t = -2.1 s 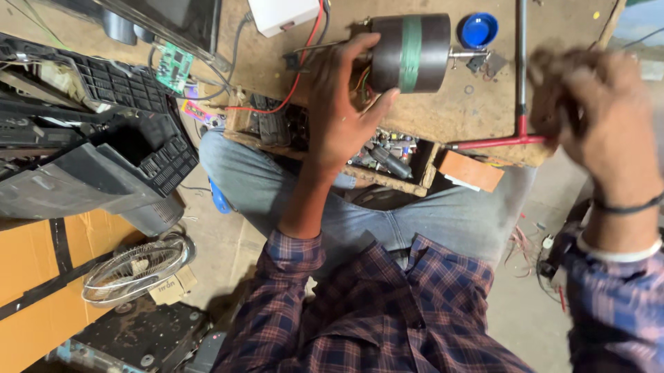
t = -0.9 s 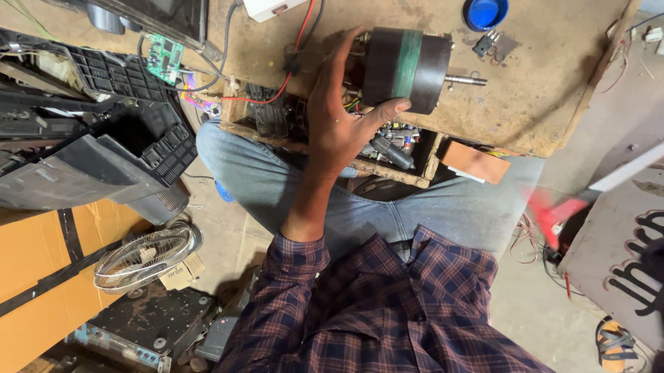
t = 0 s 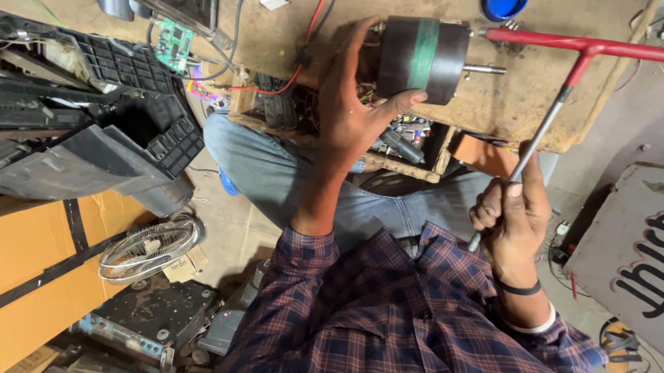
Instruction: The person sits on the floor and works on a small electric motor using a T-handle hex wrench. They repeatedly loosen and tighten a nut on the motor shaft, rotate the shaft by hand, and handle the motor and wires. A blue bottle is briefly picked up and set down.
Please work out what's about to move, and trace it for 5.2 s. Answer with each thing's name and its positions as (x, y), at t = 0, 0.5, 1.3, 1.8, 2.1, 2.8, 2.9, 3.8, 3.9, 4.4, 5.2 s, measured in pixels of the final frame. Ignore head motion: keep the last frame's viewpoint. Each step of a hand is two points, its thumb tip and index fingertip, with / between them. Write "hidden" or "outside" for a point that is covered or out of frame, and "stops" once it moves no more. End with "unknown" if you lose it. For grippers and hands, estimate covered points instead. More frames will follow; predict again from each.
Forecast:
red T-handle wrench: (546, 122) (536, 123) (558, 129) (581, 131) (606, 127) (511, 143) (550, 163) (588, 21) (584, 19) (555, 0) (562, 28)
left hand: (422, 96)/(367, 22) (423, 97)/(368, 23) (423, 103)/(368, 28) (422, 102)/(367, 28) (425, 101)/(370, 26) (419, 107)/(371, 35) (418, 106)/(372, 34) (414, 112)/(372, 38) stops
right hand: (516, 186)/(532, 143) (508, 183)/(520, 145) (514, 181)/(527, 144) (526, 182)/(538, 145) (552, 171)/(562, 143) (516, 190)/(529, 161) (524, 195)/(539, 168) (602, 100)/(620, 58) (598, 91)/(611, 57) (553, 57)/(572, 34) (500, 67)/(499, 99)

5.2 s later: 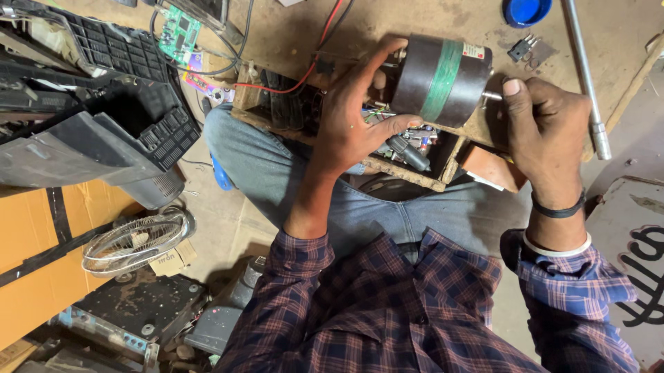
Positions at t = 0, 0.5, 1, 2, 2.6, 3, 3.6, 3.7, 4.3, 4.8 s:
black electric motor with green band: (442, 81) (438, 80) (436, 81) (436, 80) (437, 81) (435, 82) (440, 64) (440, 59) stops
red T-handle wrench: (577, 41) (577, 41) (577, 41) (577, 41) (577, 41) (577, 49) (616, 141) (563, 148) (460, 154) (552, 179)
left hand: (422, 125)/(393, 46) (418, 126)/(392, 47) (418, 125)/(391, 51) (418, 125)/(391, 47) (416, 125)/(390, 48) (415, 122)/(390, 45) (426, 105)/(380, 37) (429, 94)/(377, 32) (429, 87)/(388, 69) (429, 89)/(388, 76)
right hand: (511, 83)/(507, 113) (481, 110)/(505, 82) (487, 106)/(500, 93) (510, 87)/(526, 116) (559, 103)/(579, 100) (583, 110)/(597, 101) (569, 203)/(545, 192) (534, 215)/(511, 205) (454, 219)/(437, 221) (485, 224)/(463, 224)

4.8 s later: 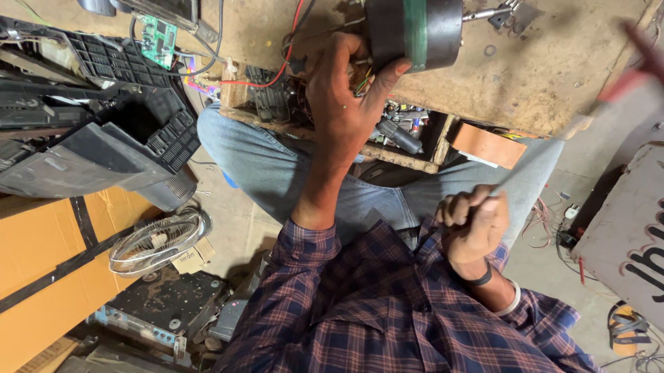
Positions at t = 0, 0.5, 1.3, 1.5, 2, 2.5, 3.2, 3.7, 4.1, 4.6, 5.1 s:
black electric motor with green band: (414, 31) (412, 29) (411, 29) (411, 31) (405, 29) (407, 9) (413, 10) (414, 27) (415, 27) (416, 28) (411, 36)
red T-handle wrench: (548, 148) (488, 126) (494, 120) (573, 148) (511, 127) (488, 122) (479, 121) (451, 123) (455, 120) (555, 141) (483, 149)
left hand: (408, 65)/(364, 56) (407, 66)/(362, 53) (403, 68)/(361, 50) (403, 68)/(361, 50) (392, 71)/(354, 50) (392, 52)/(350, 9) (413, 56)/(356, 26) (415, 71)/(353, 39) (417, 73)/(355, 38) (418, 70)/(356, 42) (410, 82)/(353, 52)
right hand: (485, 202)/(462, 204) (466, 191)/(447, 199) (471, 187)/(451, 197) (490, 197)/(466, 199) (471, 192)/(450, 202) (461, 188)/(441, 199) (453, 188)/(434, 198) (441, 188)/(423, 200) (445, 186)/(428, 198) (483, 198)/(458, 201) (440, 209)/(423, 221)

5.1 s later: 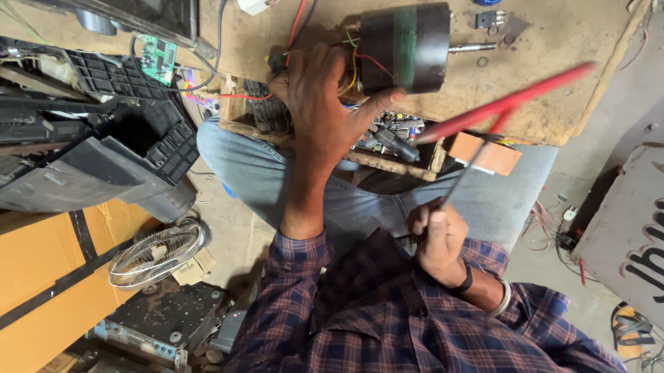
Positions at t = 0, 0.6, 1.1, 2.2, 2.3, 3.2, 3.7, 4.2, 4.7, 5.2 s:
red T-handle wrench: (477, 155) (512, 142) (527, 163) (486, 166) (494, 169) (521, 173) (609, 89) (573, 29) (567, 49) (567, 49)
left hand: (404, 93)/(348, 65) (406, 81)/(349, 55) (407, 80)/(350, 50) (410, 73)/(351, 53) (409, 74)/(352, 53) (411, 75)/(352, 49) (410, 77)/(355, 54) (410, 82)/(353, 56) (400, 96)/(348, 58) (398, 101)/(348, 62)
right hand: (438, 214)/(422, 227) (478, 209)/(457, 199) (475, 216)/(460, 206) (455, 210)/(446, 201) (460, 210)/(449, 200) (469, 211)/(455, 198) (540, 162)/(544, 141) (591, 115)/(598, 84) (488, 87)/(508, 68) (489, 68)/(506, 81)

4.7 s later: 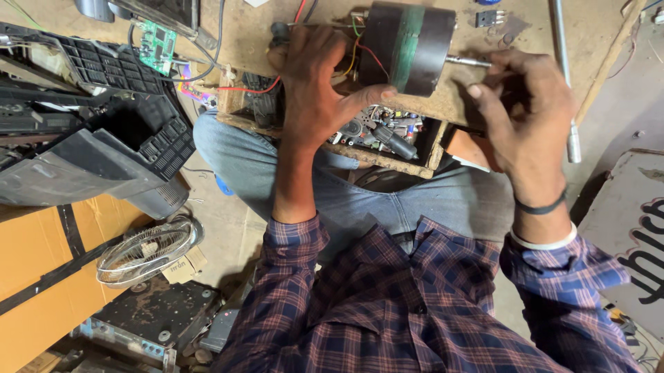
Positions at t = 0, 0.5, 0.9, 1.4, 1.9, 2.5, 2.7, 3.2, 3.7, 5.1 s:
right hand: (483, 85)/(503, 67) (484, 67)/(501, 80) (486, 59)/(492, 85) (465, 81)/(493, 63) (475, 78)/(493, 75) (478, 61)/(499, 91) (472, 69)/(489, 80) (444, 84)/(470, 55) (443, 85)/(460, 63) (446, 82)/(479, 66)

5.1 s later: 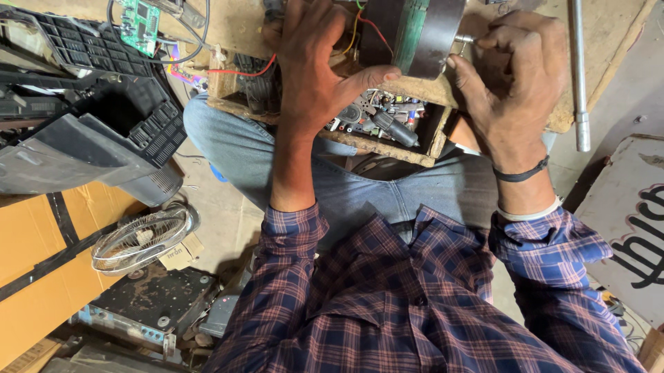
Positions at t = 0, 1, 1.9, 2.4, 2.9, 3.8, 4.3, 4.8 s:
black electric motor with green band: (412, 33) (421, 26) (421, 23) (425, 28) (438, 27) (432, 32) stops
left hand: (398, 73)/(349, 22) (418, 65)/(356, 35) (418, 63)/(357, 32) (413, 61)/(361, 6) unknown
right hand: (456, 64)/(492, 46) (471, 34)/(488, 38) (473, 31)/(487, 39) (478, 23)/(489, 42) (487, 24)/(497, 36) (486, 11)/(493, 42) (487, 25)/(491, 34) (501, 26)/(501, 28)

